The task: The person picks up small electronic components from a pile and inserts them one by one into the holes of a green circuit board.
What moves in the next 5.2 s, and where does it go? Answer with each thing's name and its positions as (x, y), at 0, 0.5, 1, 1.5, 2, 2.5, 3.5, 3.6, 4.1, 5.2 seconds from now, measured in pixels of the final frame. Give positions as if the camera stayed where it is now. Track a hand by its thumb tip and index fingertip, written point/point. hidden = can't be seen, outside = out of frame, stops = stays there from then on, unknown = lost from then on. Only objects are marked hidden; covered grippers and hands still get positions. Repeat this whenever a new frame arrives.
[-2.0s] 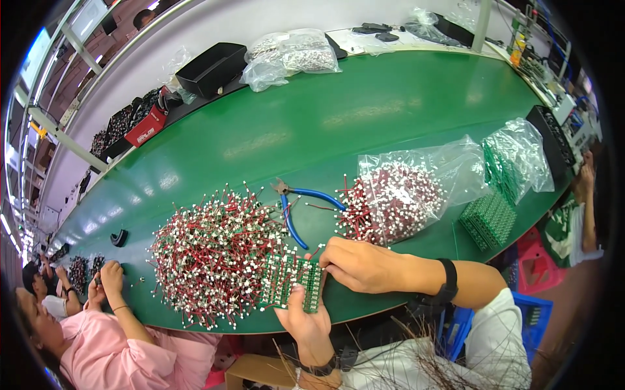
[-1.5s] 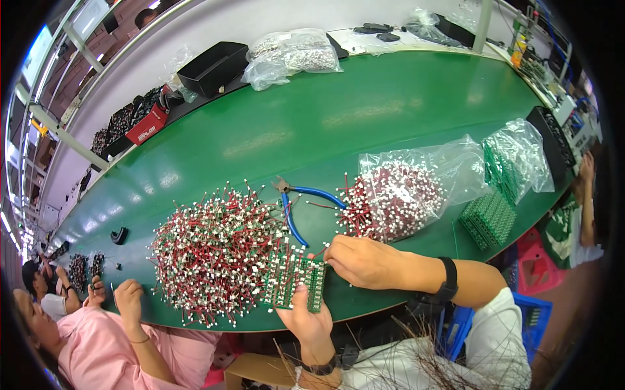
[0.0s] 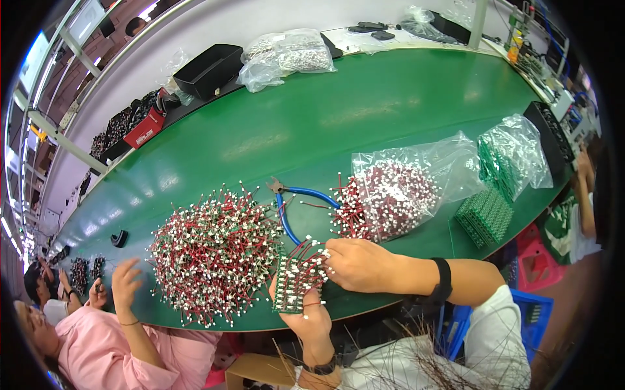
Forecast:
left hand: (311, 283)/(288, 270) (314, 286)/(285, 270) (312, 281)/(287, 269) (303, 287)/(278, 267) (297, 290)/(273, 268) (298, 291)/(276, 269) (313, 283)/(288, 270) (314, 282)/(288, 270) (319, 280)/(288, 268) (297, 289)/(275, 270)
right hand: (332, 269)/(334, 263) (329, 270)/(332, 261) (334, 270)/(337, 263) (340, 266)/(334, 255) (341, 283)/(343, 279) (335, 274)/(332, 267) (323, 274)/(330, 265) (324, 273)/(330, 265) (330, 275)/(333, 268) (327, 267)/(312, 257)

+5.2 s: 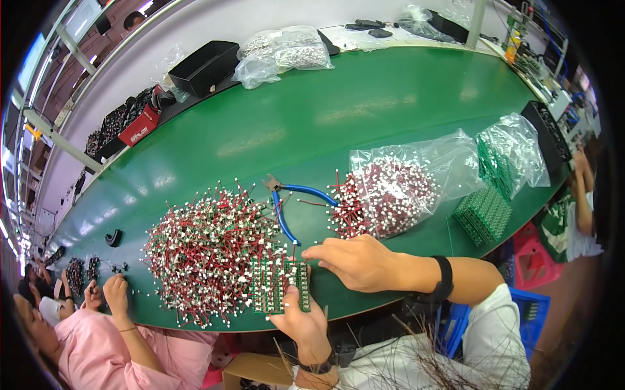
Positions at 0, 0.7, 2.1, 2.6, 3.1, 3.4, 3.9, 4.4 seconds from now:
left hand: (295, 288)/(272, 269) (288, 289)/(267, 268) (308, 281)/(281, 269) (306, 287)/(282, 269) (293, 291)/(266, 273) (289, 292)/(259, 275) stops
right hand: (325, 266)/(309, 255) (327, 273)/(320, 268) (331, 272)/(330, 263) (331, 270)/(328, 263) (327, 250)/(329, 240) (321, 245)/(325, 238) (331, 225)/(329, 218) (329, 237)/(324, 228)

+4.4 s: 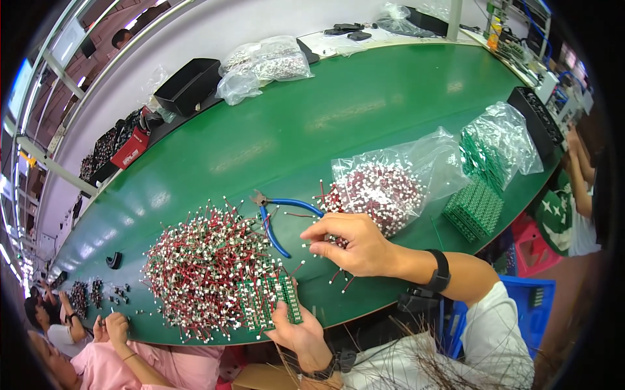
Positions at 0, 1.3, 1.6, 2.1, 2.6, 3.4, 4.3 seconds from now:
green circuit board with red wires: (269, 301) (284, 295) (284, 295) (285, 295) (286, 296) (271, 298) (285, 298)
left hand: (281, 305)/(251, 289) (301, 292)/(277, 284) (302, 292)/(279, 283) (303, 293)/(277, 282) (304, 295)/(279, 281) (283, 302)/(259, 282) (301, 297)/(274, 286)
right hand: (315, 248)/(310, 240) (308, 292)/(311, 280) (312, 291)/(316, 281) (318, 283)/(315, 276) stops

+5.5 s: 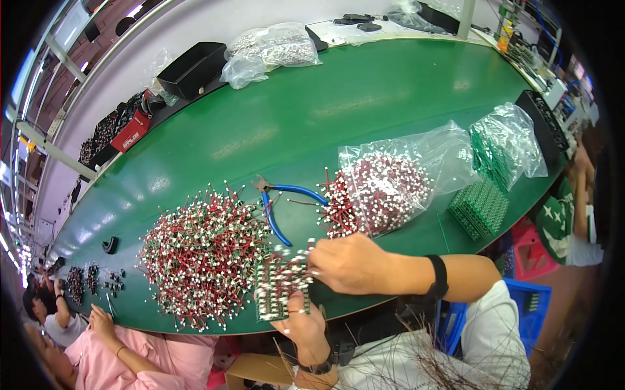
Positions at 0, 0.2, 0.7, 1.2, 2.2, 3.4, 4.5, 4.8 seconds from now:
green circuit board with red wires: (283, 290) (271, 293) (269, 294) (270, 294) (288, 287) (270, 292) (275, 287) (280, 286)
left hand: (296, 294)/(274, 276) (289, 294)/(263, 279) (286, 296)/(258, 282) (285, 296)/(258, 280) (310, 294)/(277, 274) (296, 301)/(263, 278) (282, 295)/(263, 272) (293, 295)/(272, 272)
right hand: (316, 272)/(319, 260) (327, 243)/(328, 236) (314, 248)/(312, 243) (321, 249)/(318, 245) (318, 288)/(318, 275) (330, 268)/(329, 256) (323, 282)/(320, 275) (315, 282)/(317, 272)

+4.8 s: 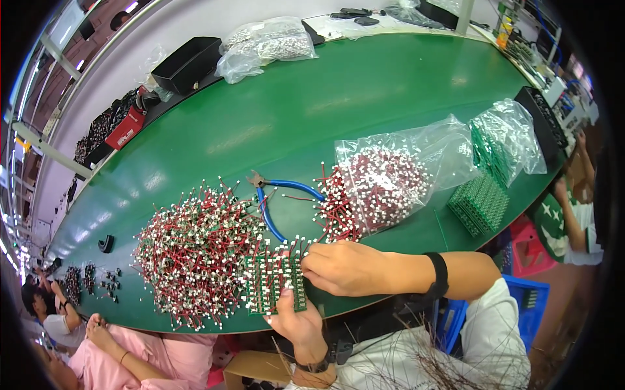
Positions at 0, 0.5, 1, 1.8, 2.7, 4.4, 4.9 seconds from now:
green circuit board with red wires: (275, 284) (281, 283) (282, 285) (267, 289) (267, 289) (288, 283) (289, 280)
left hand: (289, 292)/(267, 269) (295, 291)/(273, 270) (297, 295)/(277, 273) (284, 298)/(256, 276) (280, 299)/(254, 276) (292, 298)/(280, 269) (296, 293)/(278, 267)
right hand: (311, 279)/(312, 269) (312, 278)/(317, 271) (322, 278)/(322, 270) (327, 263)/(327, 254) (320, 254)/(313, 248) (312, 291)/(319, 277) (319, 281)/(322, 273)

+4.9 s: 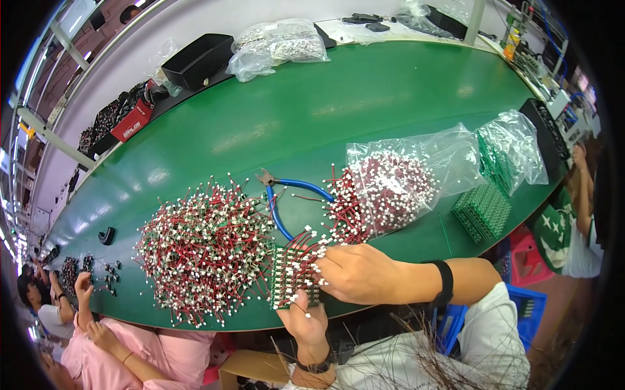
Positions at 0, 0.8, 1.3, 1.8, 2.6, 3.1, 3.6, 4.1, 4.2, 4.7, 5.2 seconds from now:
green circuit board with red wires: (295, 279) (294, 277) (297, 270) (282, 272) (273, 279) (267, 284) (262, 286) (276, 284) (278, 283) (285, 281) (288, 280)
left hand: (302, 293)/(284, 266) (296, 291)/(287, 263) (299, 288)/(289, 259) (278, 287)/(267, 262) (266, 292)/(260, 264) (261, 296)/(258, 268) (254, 300)/(252, 267) (276, 298)/(268, 269) (281, 297)/(270, 268) (288, 296)/(272, 269) (298, 294)/(282, 266)
right hand: (326, 282)/(329, 273) (321, 283)/(327, 272) (325, 272)/(325, 265) (344, 269)/(342, 266) (325, 224)/(324, 225) (330, 256)/(320, 257) (335, 294)/(327, 290) (319, 288)/(315, 282) (318, 284)/(315, 278) (318, 280)/(323, 271) (327, 281)/(325, 273)

